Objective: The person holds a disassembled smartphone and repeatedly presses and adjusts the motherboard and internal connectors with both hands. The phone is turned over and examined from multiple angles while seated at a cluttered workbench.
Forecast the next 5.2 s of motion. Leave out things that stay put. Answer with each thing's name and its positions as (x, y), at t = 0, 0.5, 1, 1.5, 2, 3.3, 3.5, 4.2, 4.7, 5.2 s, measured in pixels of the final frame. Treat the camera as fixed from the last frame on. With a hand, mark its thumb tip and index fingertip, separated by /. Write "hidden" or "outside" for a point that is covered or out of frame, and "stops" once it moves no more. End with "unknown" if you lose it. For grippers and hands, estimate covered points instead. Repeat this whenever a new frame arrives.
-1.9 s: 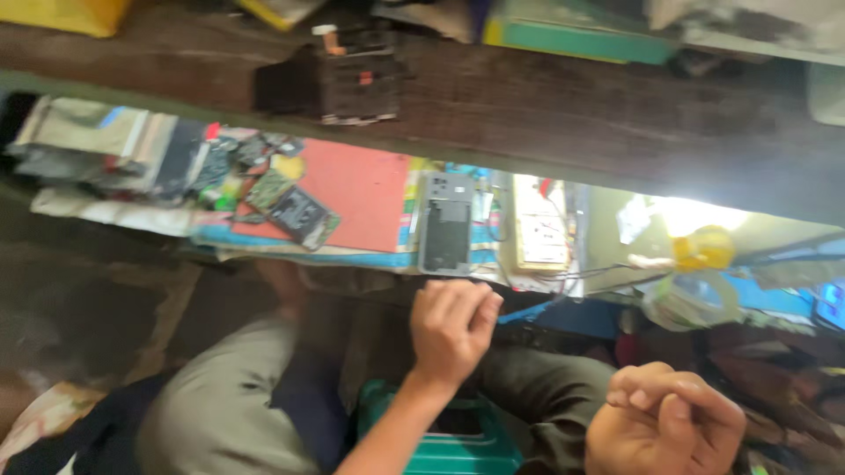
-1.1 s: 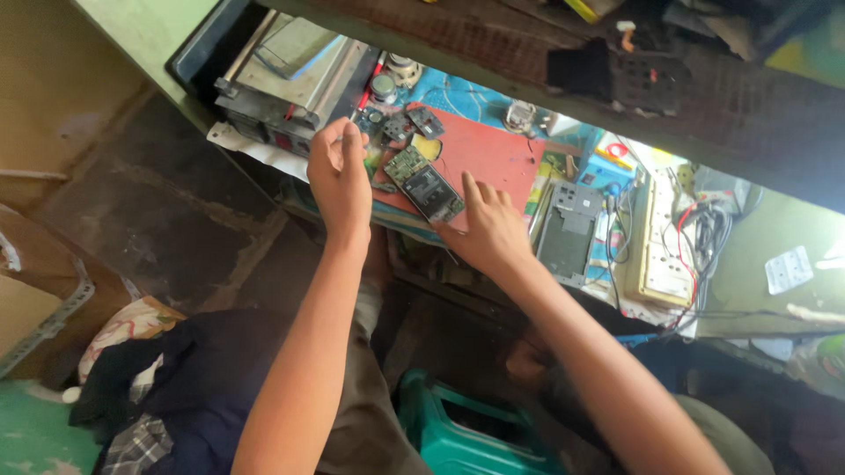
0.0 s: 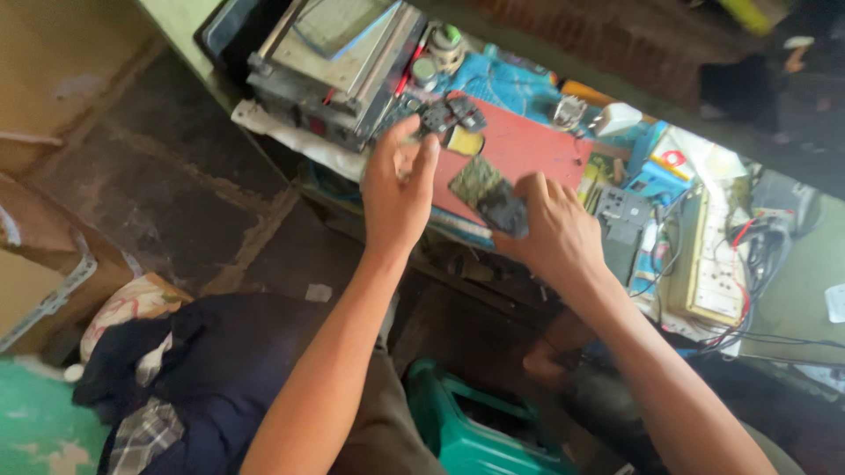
opened smartphone with black battery: (491, 199) (557, 336) (597, 412) (618, 452) (633, 470) (631, 474) (621, 473) (617, 467) (612, 468) (605, 469)
green phone motherboard: (475, 182) (536, 312) (585, 368) (626, 412) (653, 437) (650, 465) (635, 461) (632, 455) (624, 454) (616, 454)
left hand: (432, 144)/(416, 123) (485, 276)/(527, 287) (539, 340)/(569, 362) (596, 376)/(599, 413) (648, 446)/(633, 386) outside/(654, 426) outside/(630, 418) outside/(615, 418) (611, 474)/(619, 414) outside/(600, 417)
right hand: (496, 240)/(524, 192) (556, 386)/(596, 345) (597, 465)/(633, 365) outside/(598, 402) outside/(581, 417) outside/(585, 433) outside/(579, 429) outside/(589, 421) outside/(574, 421) outside/(576, 427)

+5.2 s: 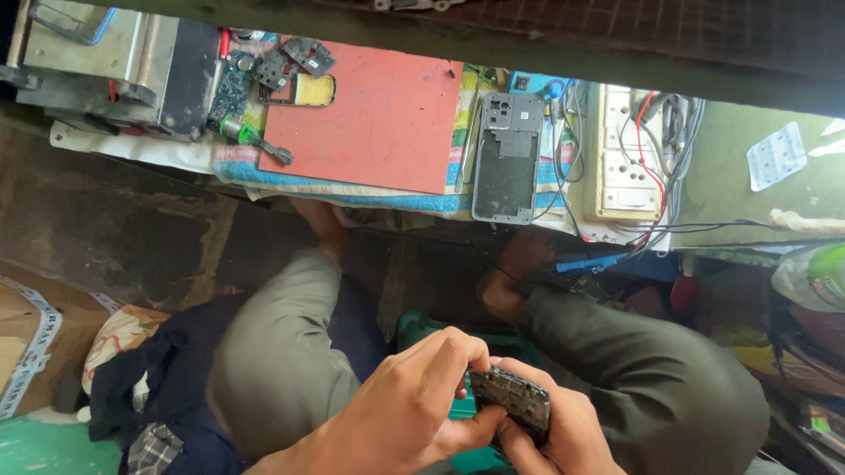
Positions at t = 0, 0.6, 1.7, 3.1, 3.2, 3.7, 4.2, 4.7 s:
opened smartphone with black battery: (508, 409) (511, 410) (533, 409) (530, 403) (528, 403) (525, 415) (522, 412) (521, 393)
green phone motherboard: (511, 395) (512, 378) (554, 397) (543, 394) (542, 388) (536, 378) (531, 377) (529, 366)
left hand: (498, 426)/(480, 364) (496, 422)/(482, 357) (495, 412)/(511, 397) (505, 409)/(501, 393) (508, 408)/(500, 392) (506, 412)/(500, 397) (509, 426)/(511, 404) (506, 410)/(508, 387)
right hand: (503, 419)/(497, 364) (508, 420)/(502, 368) (529, 431)/(548, 385) (514, 425)/(522, 375) (518, 429)/(524, 377) (524, 429)/(522, 368) (510, 428)/(518, 374) (506, 407)/(506, 361)

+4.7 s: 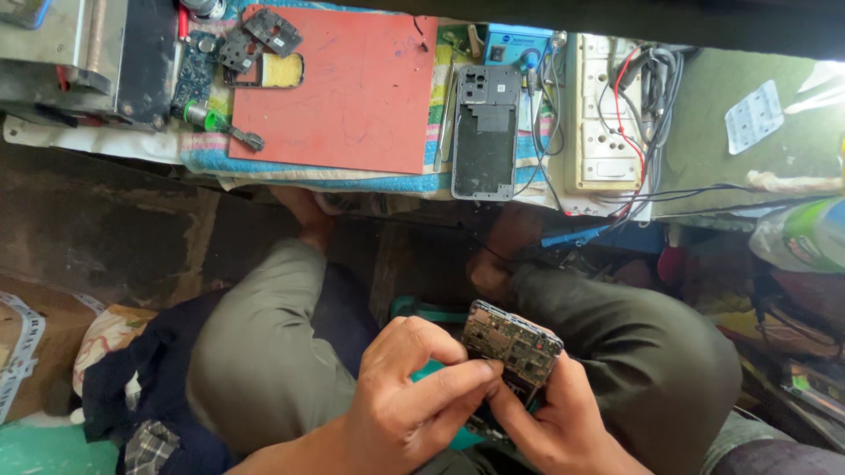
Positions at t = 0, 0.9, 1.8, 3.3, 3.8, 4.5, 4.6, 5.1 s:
opened smartphone with black battery: (504, 369) (503, 359) (506, 355) (521, 321) (529, 324) (523, 326) stops
green phone motherboard: (511, 343) (509, 351) (512, 348) (571, 291) (576, 294) (575, 295) (575, 297) (575, 306)
left hand: (488, 387)/(487, 365) (496, 373)/(494, 361) (503, 379)/(503, 363) (465, 333)/(476, 295) (464, 337)/(472, 298) (461, 344)/(469, 302) (462, 345)/(470, 303) (464, 348)/(472, 312)
right hand: (491, 384)/(490, 339) (489, 386)/(501, 301) (493, 384)/(506, 297) (565, 352)/(617, 273) (568, 356)/(625, 283) (567, 358)/(624, 292) (570, 358)/(627, 292) (569, 353)/(624, 299)

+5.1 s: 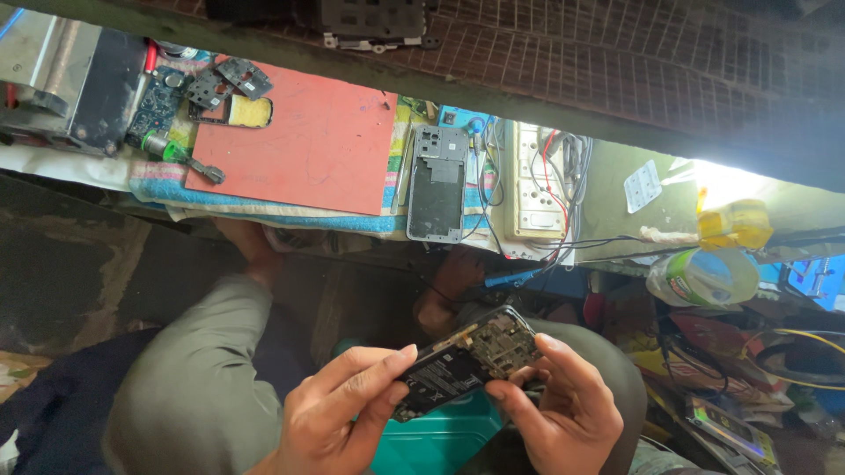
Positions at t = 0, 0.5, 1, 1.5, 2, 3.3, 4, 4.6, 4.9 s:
green phone motherboard: (500, 343) (497, 333) (498, 333) (497, 333) (492, 338) (494, 339) (492, 336) (489, 337) (485, 332)
right hand: (497, 389)/(542, 337) (496, 388)/(539, 329) (495, 388)/(541, 329) (505, 388)/(540, 326) (519, 385)/(519, 322) (513, 380)/(519, 322) (515, 378)/(517, 326) (515, 377)/(511, 326) (486, 390)/(531, 320)

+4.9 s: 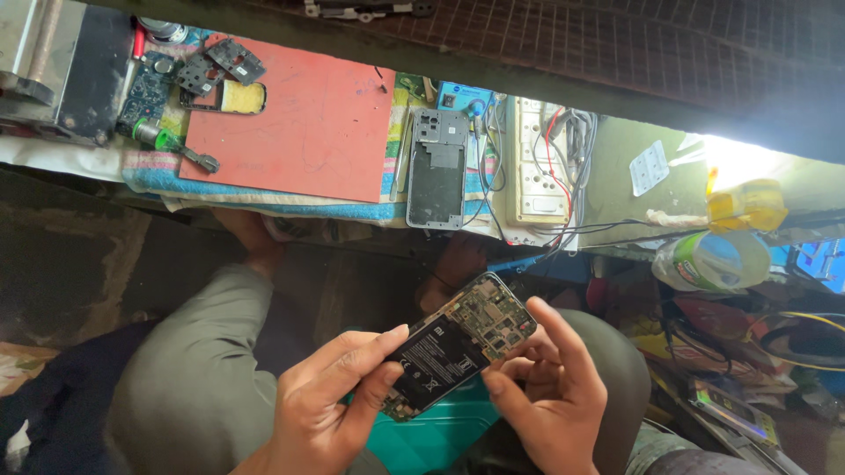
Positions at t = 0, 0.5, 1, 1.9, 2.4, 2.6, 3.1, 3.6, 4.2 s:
opened smartphone with black battery: (452, 347) (456, 351) (475, 355) (460, 376) (457, 379) (448, 376) (440, 373) stops
green phone motherboard: (491, 317) (500, 324) (497, 313) (469, 362) (464, 372) (455, 365) (442, 349) (443, 340) (442, 339)
left hand: (397, 366)/(403, 329) (405, 372)/(405, 330) (429, 403)/(411, 346) (427, 381)/(407, 343) (434, 389)/(405, 345) (436, 391)/(402, 342) (425, 379)/(393, 335) (422, 376)/(392, 328) (423, 376)/(394, 327)
right hand: (493, 375)/(538, 304) (490, 375)/(547, 309) (493, 371)/(500, 318) (430, 399)/(428, 353) (436, 400)/(432, 363) (436, 404)/(424, 366) (421, 402)/(407, 370) (424, 397)/(409, 369) (425, 396)/(412, 370)

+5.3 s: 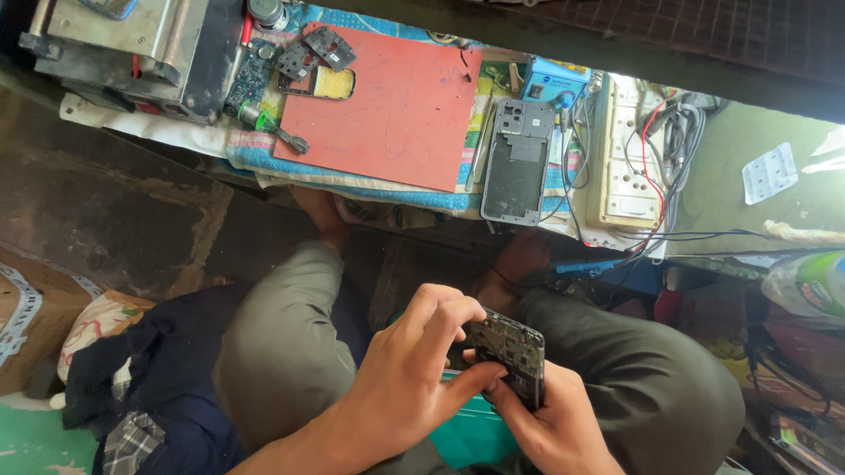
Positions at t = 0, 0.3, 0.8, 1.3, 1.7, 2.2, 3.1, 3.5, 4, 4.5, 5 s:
opened smartphone with black battery: (506, 365) (505, 370) (507, 370) (524, 370) (525, 375) (530, 376) (534, 381) (535, 382) (534, 381) (529, 381) (523, 383)
green phone motherboard: (507, 343) (507, 338) (508, 337) (527, 327) (531, 336) (536, 336) (539, 342) (540, 343) (542, 343) (537, 344) hidden
left hand: (499, 372)/(478, 308) (496, 381)/(475, 309) (500, 385)/(476, 306) (493, 364)/(486, 294) (489, 367)/(492, 304) (490, 367)/(494, 308) (486, 369)/(491, 319) (482, 376)/(492, 324) (488, 366)/(494, 326) (487, 372)/(491, 352) unknown
right hand: (491, 387)/(480, 356) (488, 393)/(474, 368) (492, 396)/(478, 365) (510, 397)/(506, 341) (578, 371)/(522, 342) (580, 371)/(513, 346) (590, 383)/(506, 356) (595, 389)/(504, 362) (590, 388)/(508, 353) (571, 395)/(503, 360) (553, 375)/(498, 367)

